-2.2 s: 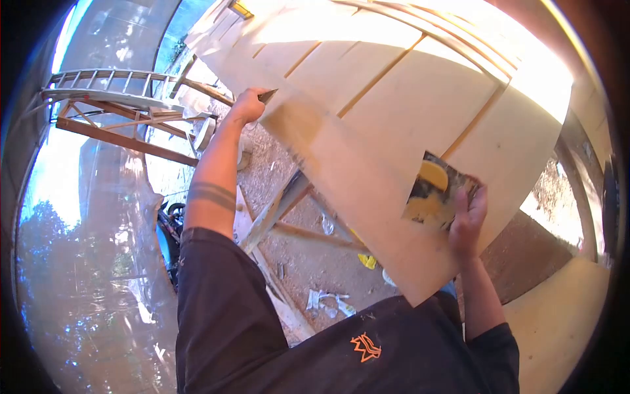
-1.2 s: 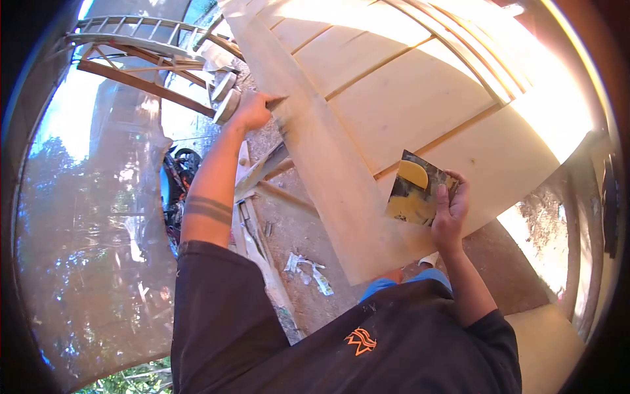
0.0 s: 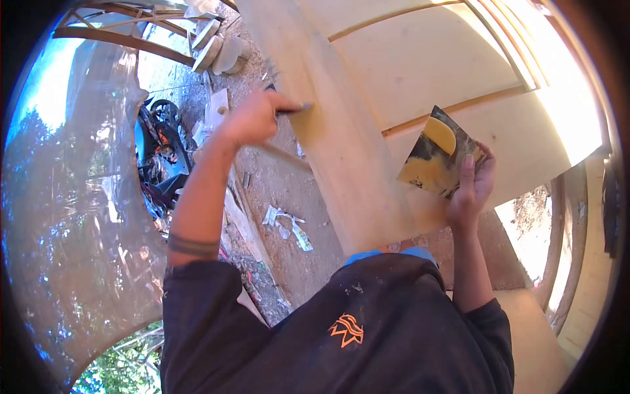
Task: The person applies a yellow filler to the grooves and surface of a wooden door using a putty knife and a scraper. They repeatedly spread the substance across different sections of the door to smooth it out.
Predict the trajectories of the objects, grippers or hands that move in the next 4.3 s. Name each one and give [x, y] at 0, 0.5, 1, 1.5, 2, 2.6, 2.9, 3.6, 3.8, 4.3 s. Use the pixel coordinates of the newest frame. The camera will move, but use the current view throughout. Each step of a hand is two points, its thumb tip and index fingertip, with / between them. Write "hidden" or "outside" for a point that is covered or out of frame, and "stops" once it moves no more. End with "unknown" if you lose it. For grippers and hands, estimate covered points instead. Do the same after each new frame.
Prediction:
dark metal putty scraper: [287, 105] [274, 84] [261, 118] [238, 67] [264, 78] [286, 106] [294, 156] [346, 233] [320, 227] [298, 143]
left hand: [271, 119]/[300, 108] [277, 98]/[278, 76] [258, 133]/[266, 111] [234, 82]/[239, 55] [252, 86]/[274, 72] [275, 122]/[294, 98] [281, 159]/[308, 139] [337, 248]/[357, 225] [309, 240]/[336, 214] [296, 158]/[304, 133]

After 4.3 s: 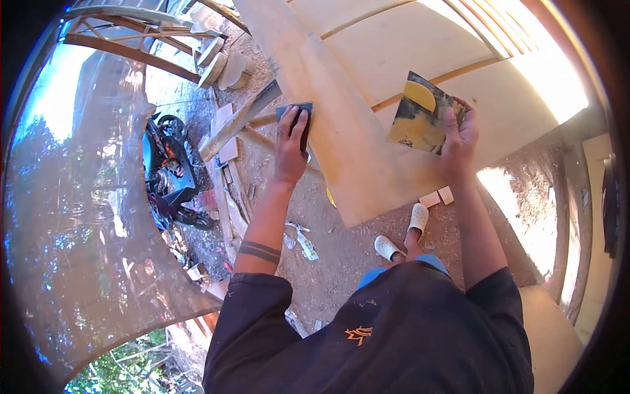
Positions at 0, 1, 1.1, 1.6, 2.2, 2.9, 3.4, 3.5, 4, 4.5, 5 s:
dark metal putty scraper: [297, 120] [325, 167] [333, 180] [326, 228] [350, 213] [334, 224] [329, 236] [330, 206] [320, 270] [390, 306] [368, 324]
metal plate with yellow filler: [425, 115] [426, 114] [426, 112] [425, 116] [423, 121] [424, 118] [423, 115] [425, 119] [423, 115] [419, 246] [422, 286]
left hand: [296, 136]/[302, 109] [318, 177]/[328, 163] [324, 191]/[332, 180] [312, 241]/[334, 215] [335, 226]/[350, 210] [322, 231]/[346, 211] [319, 246]/[341, 225] [317, 220]/[339, 199] [318, 279]/[338, 254] [389, 308]/[407, 320] [341, 330]/[378, 329]
right hand: [449, 109]/[450, 100] [448, 108]/[446, 101] [446, 106]/[445, 99] [447, 106]/[447, 100] [446, 108]/[437, 104] [449, 107]/[447, 105] [449, 107]/[447, 101] [450, 109]/[446, 103] [446, 102]/[446, 96] [450, 237]/[442, 217] [450, 275]/[452, 258]

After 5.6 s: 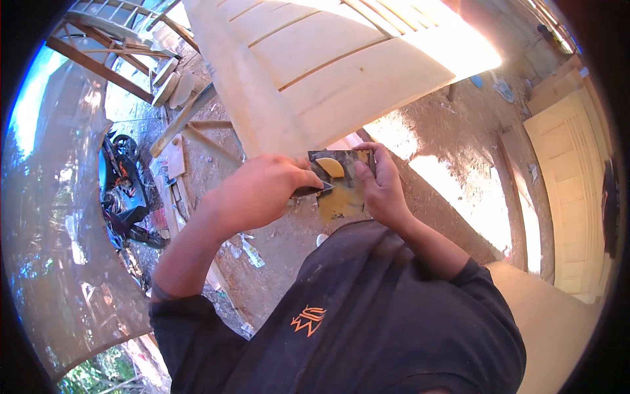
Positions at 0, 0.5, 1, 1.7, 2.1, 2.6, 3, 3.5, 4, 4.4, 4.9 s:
dark metal putty scraper: [309, 188] [246, 95] [219, 44] [252, 70] [220, 54] [233, 55] [266, 119] [249, 94] [226, 63] [264, 121] [224, 43]
metal plate with yellow filler: [342, 183] [379, 122] [375, 84] [377, 69] stops
left hand: [280, 191]/[315, 184] [229, 110]/[255, 86] [212, 50]/[223, 42] [244, 79]/[254, 69] [218, 64]/[228, 54] [221, 61]/[235, 54] [254, 126]/[270, 114] [245, 101]/[254, 88] [217, 69]/[231, 60] [264, 128]/[271, 115] [214, 49]/[229, 40]
right hand: [359, 161]/[358, 149] [393, 108]/[392, 99] [392, 72]/[391, 67] [391, 59]/[390, 55] [391, 59]/[391, 54] [391, 60]/[390, 55] [390, 55]/[387, 52] [392, 57]/[391, 54] [392, 58]/[392, 54] [389, 57]/[387, 54] [388, 57]/[387, 52]

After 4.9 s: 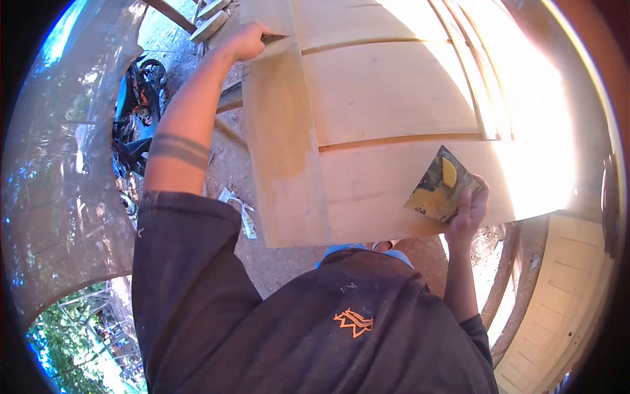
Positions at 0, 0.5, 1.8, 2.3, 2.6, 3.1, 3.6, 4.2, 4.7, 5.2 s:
dark metal putty scraper: [273, 38] [296, 136] [301, 153] [290, 153] [291, 129] [291, 135] [294, 138] [294, 142] [353, 128] [418, 294]
metal plate with yellow filler: [444, 186] [442, 187] [441, 186] [442, 188] [444, 189] [446, 189] [445, 188] [445, 190] [446, 190] [447, 211]
left hand: [256, 44]/[281, 35] [273, 145]/[301, 135] [277, 162]/[305, 147] [275, 169]/[297, 150] [296, 127]/[302, 107] [294, 130]/[297, 110] [298, 133]/[298, 114] [301, 140]/[303, 125] [352, 126]/[355, 98] [406, 301]/[428, 307]
right hand: [468, 187]/[471, 174] [467, 187]/[468, 173] [467, 187]/[469, 173] [468, 188]/[469, 176] [468, 190]/[470, 176] [466, 189]/[470, 176] [467, 188]/[471, 175] [468, 190]/[472, 178] [466, 190]/[471, 178] [477, 201]/[473, 185]

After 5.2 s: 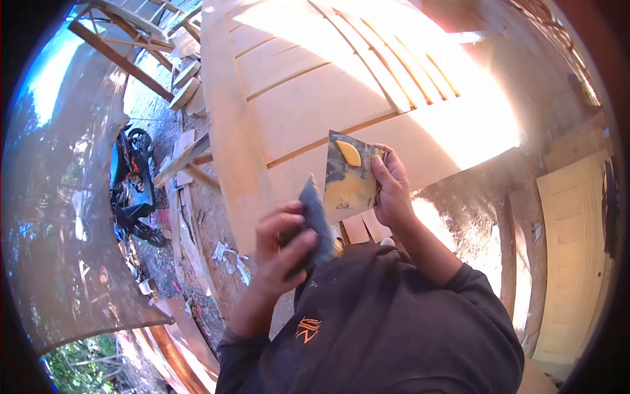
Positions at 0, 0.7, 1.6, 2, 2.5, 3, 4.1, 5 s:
dark metal putty scraper: [311, 229] [317, 215] [289, 266] [323, 270] [270, 235] [279, 222] [223, 203] [237, 228]
metal plate with yellow filler: [352, 175] [370, 203] [355, 204] [353, 216] [361, 217] [355, 232] [353, 178] [359, 175]
left hand: [313, 245]/[316, 234] [320, 231]/[331, 215] [307, 280]/[286, 268] [326, 281]/[330, 277] [270, 251]/[261, 229] [272, 231]/[265, 205] [215, 213]/[226, 195] [227, 238]/[242, 222]
right hand: [375, 156]/[371, 146] [397, 183]/[392, 168] [378, 189]/[369, 179] [379, 192]/[368, 185] [385, 195]/[377, 184] [380, 206]/[376, 190] [368, 165]/[368, 155] [374, 163]/[373, 153]

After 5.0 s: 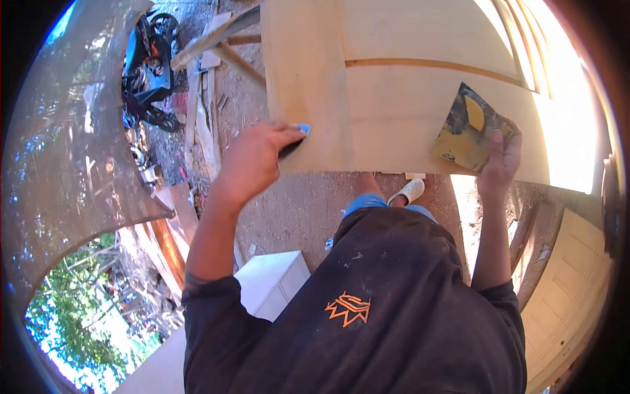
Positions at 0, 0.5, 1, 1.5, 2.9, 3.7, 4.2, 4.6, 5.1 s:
dark metal putty scraper: [291, 141] [262, 121] [278, 172] [276, 67] [297, 201] [312, 175] [306, 70] [292, 154] [306, 96]
left hand: [273, 152]/[301, 133] [246, 134]/[273, 109] [268, 189]/[294, 167] [258, 82]/[288, 64] [279, 210]/[310, 195] [313, 190]/[336, 167] [290, 80]/[316, 60] [270, 161]/[306, 135] [276, 102]/[312, 91]

